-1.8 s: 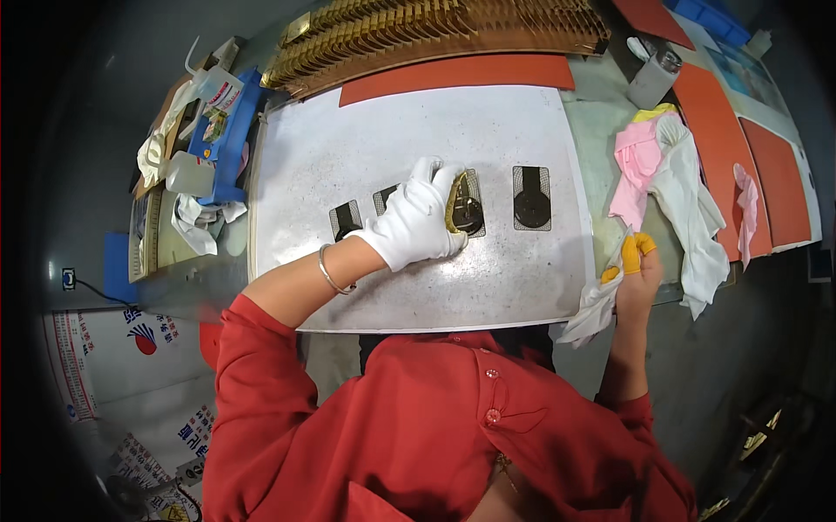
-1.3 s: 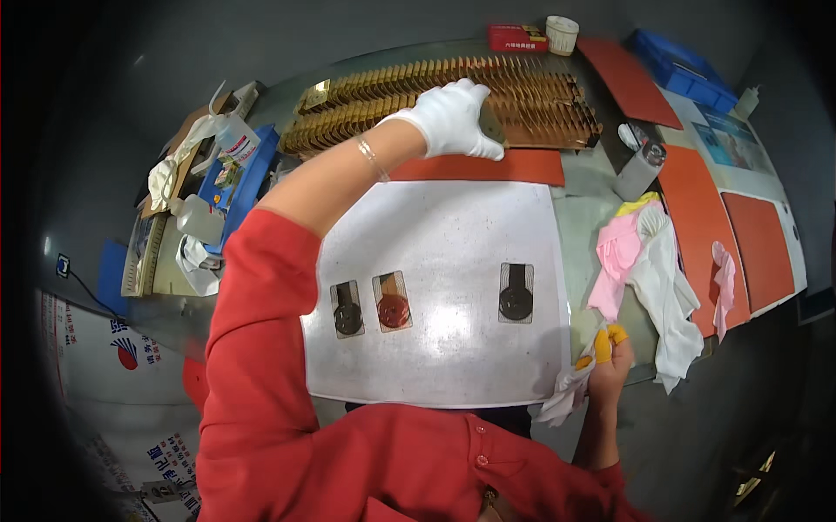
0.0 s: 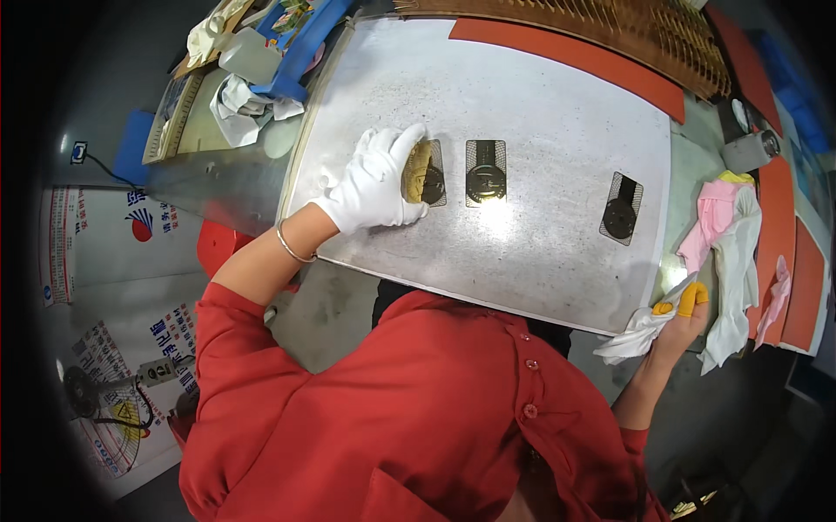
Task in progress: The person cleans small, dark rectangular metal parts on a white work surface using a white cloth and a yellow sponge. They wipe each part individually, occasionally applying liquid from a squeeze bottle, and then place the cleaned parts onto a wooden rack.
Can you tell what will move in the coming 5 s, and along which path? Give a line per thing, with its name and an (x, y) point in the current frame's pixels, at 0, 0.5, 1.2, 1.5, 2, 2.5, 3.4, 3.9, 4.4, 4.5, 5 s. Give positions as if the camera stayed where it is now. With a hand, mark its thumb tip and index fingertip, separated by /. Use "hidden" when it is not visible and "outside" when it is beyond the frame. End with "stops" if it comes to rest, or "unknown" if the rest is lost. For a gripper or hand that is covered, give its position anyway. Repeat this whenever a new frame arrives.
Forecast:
dark gold rectangular metal plate: (426, 172) (561, 48) (656, 26) hidden hidden hidden hidden hidden hidden hidden hidden
dark gold rectangular metal plate: (486, 172) (486, 172) (486, 172) (486, 172) (494, 184) (643, 11) hidden hidden hidden hidden hidden
dark gold rectangular metal plate: (620, 207) (620, 207) (620, 207) (620, 207) (620, 207) (620, 207) (625, 210) (630, 207) (631, 11) hidden hidden
left hand: (419, 203)/(422, 131) (529, 98)/(540, 18) (643, 48)/outside (505, 181)/(522, 94) (481, 217)/(486, 142) (625, 34)/outside (599, 230)/(634, 171) (616, 230)/(637, 161) (622, 32)/outside (625, 36)/outside (571, 15)/outside
right hand: (688, 287)/(687, 281) (680, 288)/(677, 285) (679, 288)/(674, 284) (685, 290)/(680, 284) (685, 286)/(681, 282) (675, 286)/(670, 286) (679, 285)/(677, 278) (676, 283)/(674, 280) (677, 290)/(672, 288) stops

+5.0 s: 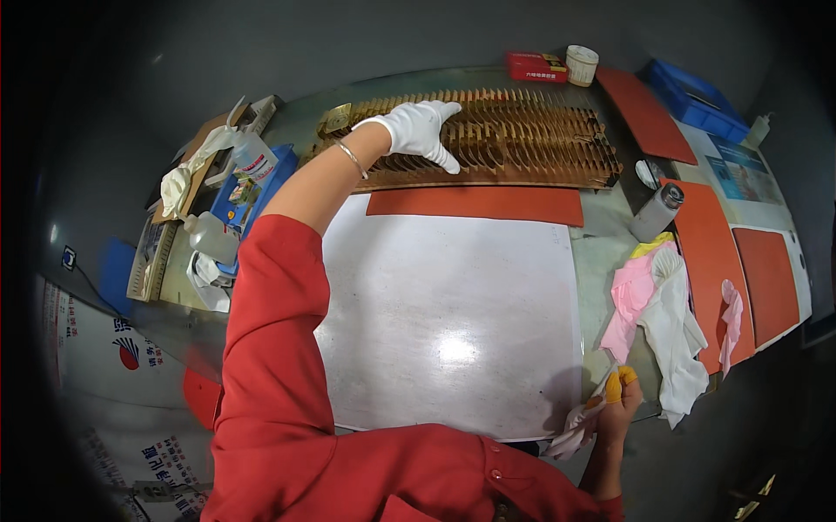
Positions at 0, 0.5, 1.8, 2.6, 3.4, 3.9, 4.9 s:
dark gold rectangular metal plate: hidden hidden hidden (474, 282) (508, 335) stops
left hand: (455, 169)/(457, 104) (460, 174)/(461, 111) (481, 180)/(480, 112) (472, 304)/(496, 227) (453, 349)/(467, 304) (357, 375)/(375, 293) (458, 347)/(479, 303)
right hand: (611, 375)/(608, 375) (612, 374)/(610, 371) (609, 373)/(605, 372) (615, 367)/(612, 365) (618, 366)/(615, 362) (623, 365)/(619, 360) (619, 374)/(616, 368)

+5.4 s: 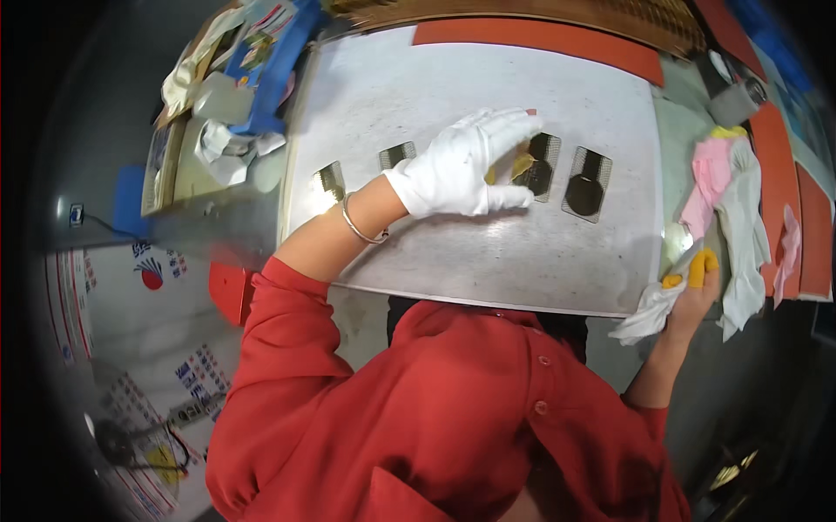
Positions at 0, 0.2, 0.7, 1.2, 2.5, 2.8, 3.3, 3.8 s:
white wiping cloth: (647, 313) (653, 314) (674, 309) (673, 313) (656, 317) (654, 313) (648, 313) (643, 314)
thin round pale disc: (684, 258) (692, 255) (709, 249) (709, 252) (695, 254) (691, 255) (686, 254) (682, 257)
left hand: (511, 183)/(526, 117) (370, 147)/(378, 106) (306, 177)/(326, 151) (296, 163)/(327, 150) (432, 149)/(437, 115) (505, 145)/(491, 117) (534, 140)/(523, 109) (603, 148)/(575, 111)
right hand: (697, 256)/(694, 248) (702, 256)/(699, 248) (719, 253)/(714, 244) (717, 257)/(712, 248) (706, 255)/(701, 246) (703, 254)/(699, 247) (698, 251)/(695, 245) (695, 252)/(691, 245)

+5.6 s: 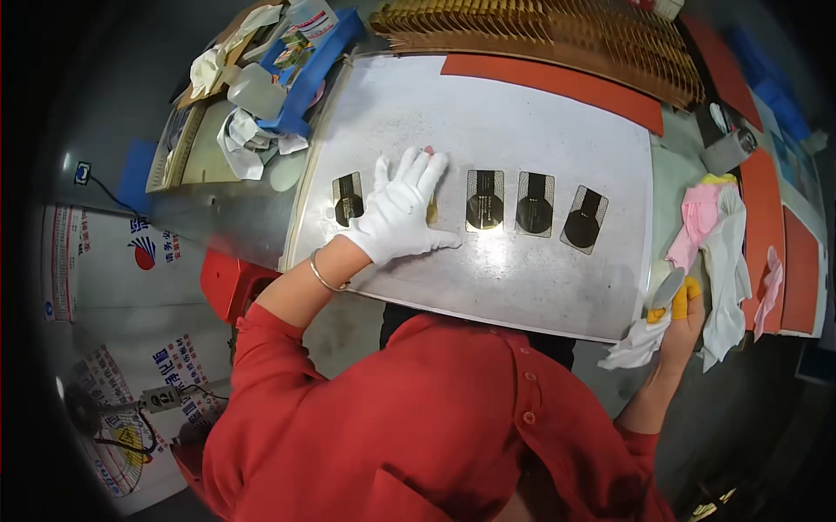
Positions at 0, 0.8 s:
white wiping cloth: (636, 343) (475, 118)
thin round pale disc: (667, 287) (407, 52)
left hand: (447, 229)/(446, 158) (290, 157)/(242, 137)
right hand: (681, 286)/(674, 278) (419, 36)/(402, 52)

